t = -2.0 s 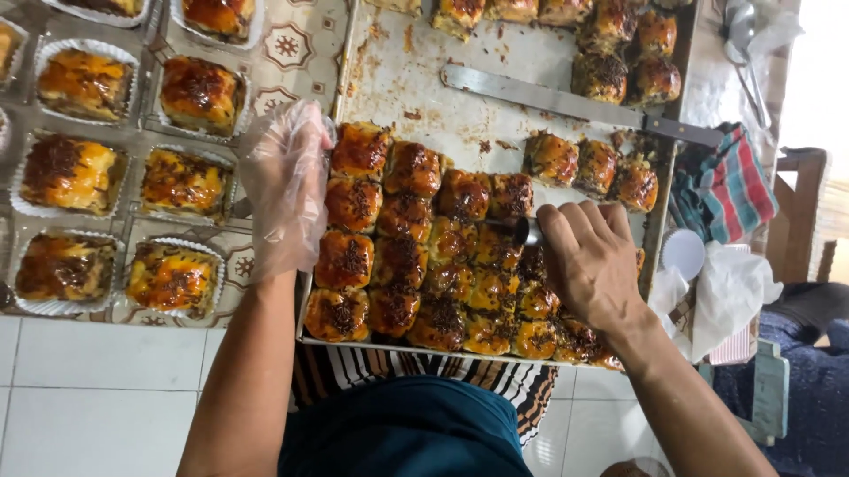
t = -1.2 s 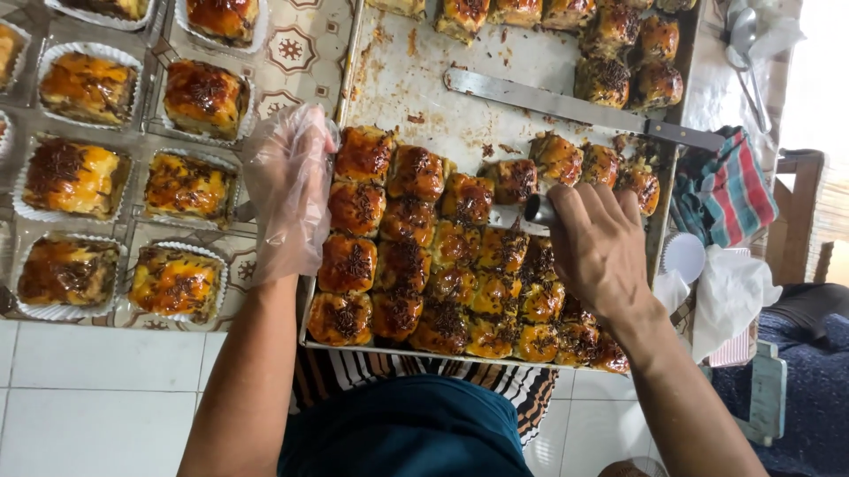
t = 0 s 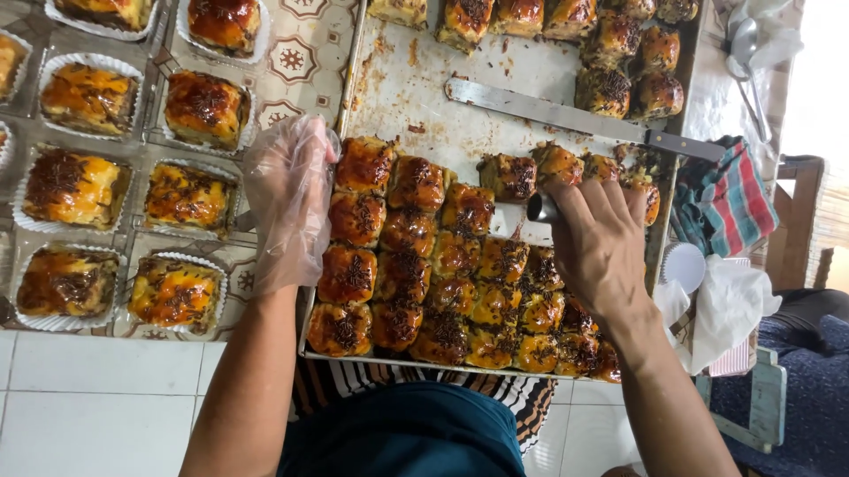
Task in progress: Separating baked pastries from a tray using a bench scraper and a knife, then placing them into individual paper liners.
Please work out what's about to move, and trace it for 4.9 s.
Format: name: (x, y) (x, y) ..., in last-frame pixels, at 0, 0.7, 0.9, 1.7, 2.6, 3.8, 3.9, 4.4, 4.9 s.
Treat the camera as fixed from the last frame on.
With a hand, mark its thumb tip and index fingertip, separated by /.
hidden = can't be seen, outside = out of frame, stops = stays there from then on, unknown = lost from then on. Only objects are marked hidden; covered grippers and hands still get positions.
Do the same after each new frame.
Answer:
metal bench scraper: (537, 212) (581, 213) (553, 242) (517, 241) (484, 235) (472, 230) (474, 231) (487, 227) (536, 172)
glazed pastry with chocolate sprinkles: (508, 176) (508, 156) stops
glazed pastry with chocolate sprinkles: (468, 208) (468, 208) (468, 208) (468, 208) (468, 208) (458, 201) (460, 202) (458, 197) (442, 222)
left hand: (315, 137)/(324, 172) (321, 139)/(328, 171) (332, 145)/(337, 171) (317, 139)/(326, 169) (313, 136)/(318, 116) (322, 124)/(331, 133) (328, 125)/(332, 135) (344, 157)/(323, 113) (321, 129)/(332, 164)
right hand: (572, 210)/(547, 198) (591, 215)/(584, 202) (566, 246)/(561, 235) (526, 245)/(521, 234) (511, 230)/(486, 222) (509, 240)/(476, 220) (515, 242)/(482, 225) (526, 235)/(502, 224) (555, 171)/(555, 156)

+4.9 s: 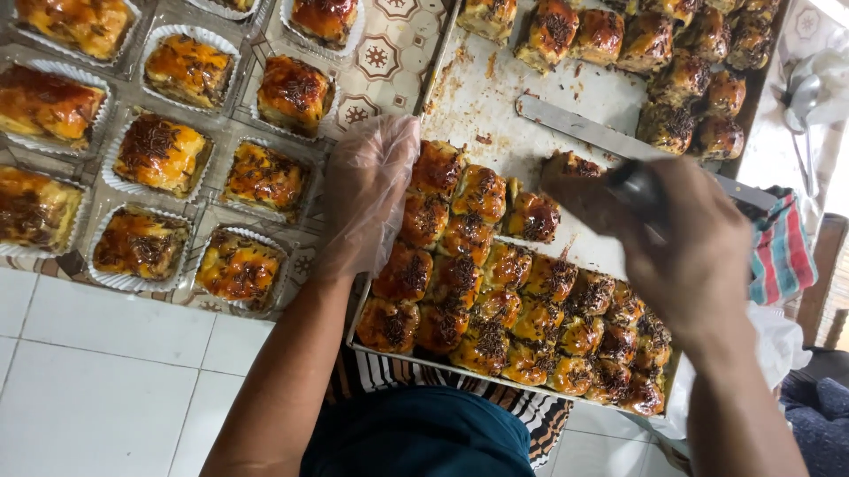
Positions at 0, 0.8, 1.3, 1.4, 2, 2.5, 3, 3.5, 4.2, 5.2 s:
metal bench scraper: (613, 196) (579, 206) (593, 181) (584, 172) (553, 179) (566, 176) (552, 177) (546, 174) (534, 214) (549, 192)
glazed pastry with chocolate sprinkles: (533, 216) (533, 216) (533, 216) (533, 216) (533, 216) (533, 216) (533, 216) (531, 240) hidden (539, 255)
left hand: (409, 127)/(410, 162) (410, 129)/(407, 166) (405, 134)/(395, 169) (405, 136)/(397, 172) (404, 136)/(410, 126) (403, 134)/(405, 134) (402, 135)/(409, 141) (404, 137)/(404, 121) (408, 135)/(411, 121) (405, 135)/(409, 133)
right hand: (632, 198)/(637, 184) (593, 212)/(612, 204) (615, 170)/(642, 150) (595, 151)/(633, 118) (570, 158)/(598, 130) (603, 144)/(624, 112) (595, 151)/(609, 105) (586, 147)/(602, 100) (548, 213)/(549, 206) (595, 171)/(619, 125)

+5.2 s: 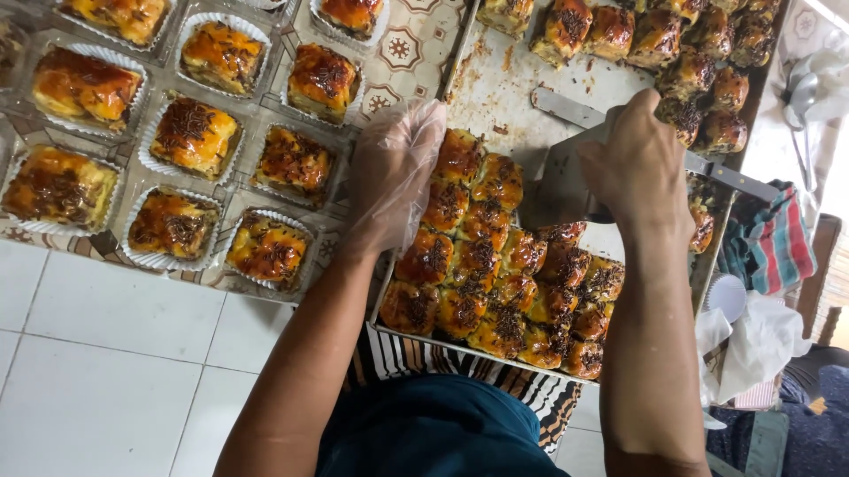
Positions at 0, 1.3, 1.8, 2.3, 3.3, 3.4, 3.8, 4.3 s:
metal bench scraper: (564, 179) (532, 190) (526, 183) (534, 181) (563, 175) (564, 177) (579, 192) (539, 196)
left hand: (429, 121)/(430, 120) (423, 120)/(430, 136) (429, 118)/(430, 105) (433, 114)/(440, 107) (440, 115)/(432, 142) (442, 117)/(433, 139) (433, 115)/(443, 125) (428, 119)/(434, 107)
right hand: (609, 157)/(633, 114) (544, 196)/(551, 197) (540, 195)/(552, 203) (534, 194)/(551, 203) (586, 165)/(605, 139) (592, 168)/(611, 142) (574, 185)/(578, 187) (546, 198)/(547, 198)

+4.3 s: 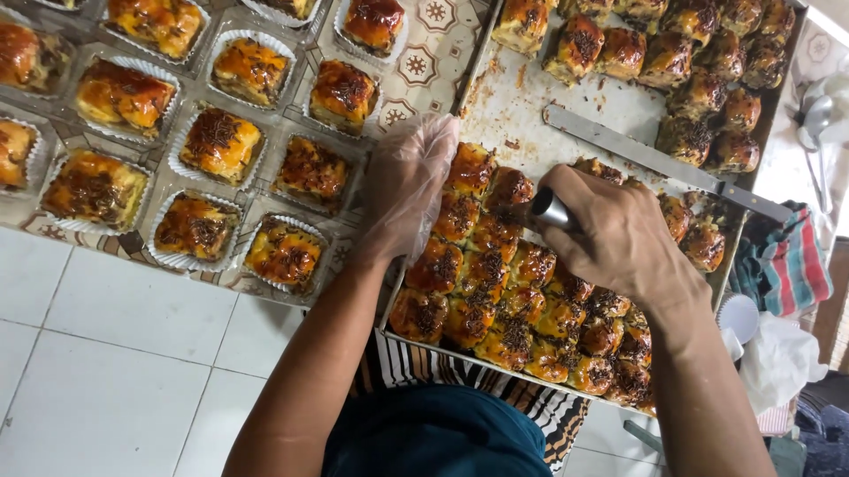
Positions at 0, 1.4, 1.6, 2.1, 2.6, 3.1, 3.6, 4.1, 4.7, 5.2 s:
metal bench scraper: (548, 212) (517, 223) (513, 225) (520, 210) (522, 198) (519, 218) (587, 216) (616, 234) (607, 239) (591, 234)
glazed pastry with chocolate sprinkles: (511, 191) (507, 191) (509, 189) (510, 180) (514, 162) (516, 170) (518, 158) stops
left hand: (441, 135)/(448, 124) (453, 127)/(444, 151) (451, 135)/(443, 157) (453, 137)/(445, 160) (440, 159)/(445, 134) (448, 135)/(451, 151) (576, 227)/(615, 188) (586, 223)/(617, 194) (573, 227)/(605, 196) (552, 225)/(595, 197)
right hand: (555, 214)/(556, 214) (524, 219)/(526, 226) (536, 222)/(530, 221) (548, 219)/(535, 210) (550, 221)/(544, 194) (518, 248)/(539, 224) (580, 224)/(593, 206) (756, 309)/(742, 287) unknown

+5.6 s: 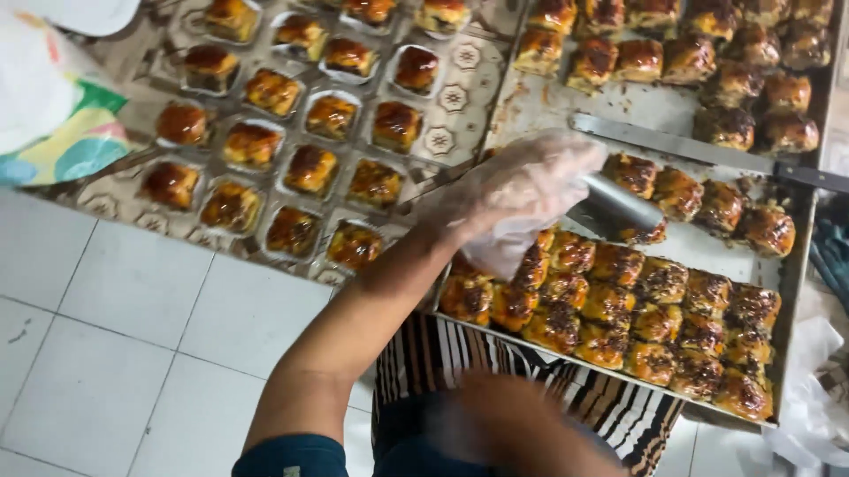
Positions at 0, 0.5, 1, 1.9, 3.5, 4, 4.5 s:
metal bench scraper: (616, 208) (612, 206) (603, 214) (606, 206) (543, 140) (540, 144) (533, 127)
stack of white paper liners: hidden (228, 223) (217, 105) hidden hidden hidden hidden
left hand: (580, 196)/(593, 188) (580, 159)/(555, 156) (578, 154)/(567, 162) (594, 146)/(586, 165) (457, 170)/(465, 149) (456, 158)/(452, 138) (464, 163)/(475, 154)
right hand: (488, 303)/(494, 284) (249, 226)/(254, 197) (236, 124)/(263, 96) (602, 213)/(636, 167) (554, 144)/(578, 89) (555, 138)/(573, 91) (540, 134)/(555, 94)

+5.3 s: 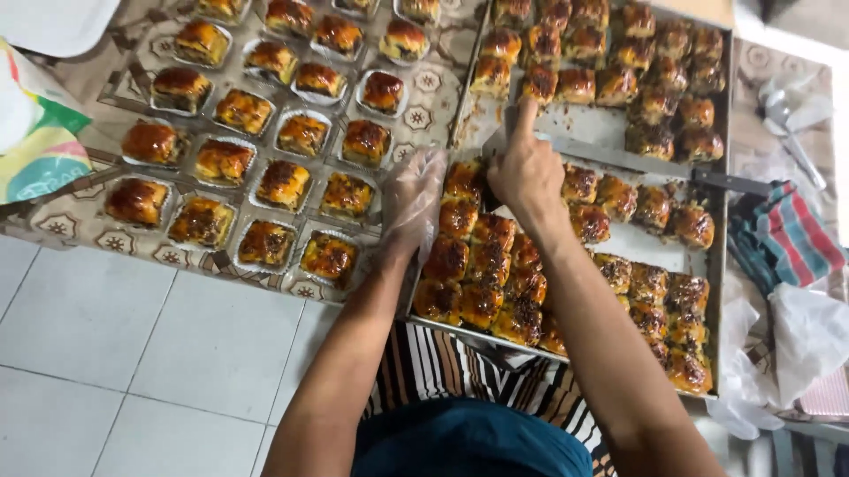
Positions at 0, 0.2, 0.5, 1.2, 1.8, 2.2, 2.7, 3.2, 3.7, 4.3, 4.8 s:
metal bench scraper: (499, 146) (485, 131) (502, 152) (514, 143) (489, 168) (474, 165) (484, 141) (543, 114) (496, 136) (511, 105) (479, 126)
glazed golden-brown pastry: (464, 180) (464, 180) (464, 167) (456, 164) (456, 164) (452, 152) (462, 145) (473, 137) (465, 135) (470, 119) (464, 116)
left hand: (435, 153)/(441, 155) (434, 156)/(440, 158) (435, 162)/(441, 156) (438, 147)/(445, 143) (429, 161)/(437, 153) (433, 159)/(438, 149) (430, 163)/(436, 153) (423, 154)/(432, 142) (425, 158)/(434, 151) (419, 153)/(422, 144) (413, 150)/(417, 134)
right hand: (507, 146)/(526, 99) (486, 134)/(505, 95) (498, 149)/(529, 98) (530, 162)/(533, 123) (520, 178)/(502, 168) (508, 184)/(498, 172) (512, 154)/(506, 127) (545, 114)/(549, 95) (516, 123)/(489, 121) (531, 87)/(511, 89) (502, 117)/(488, 105)

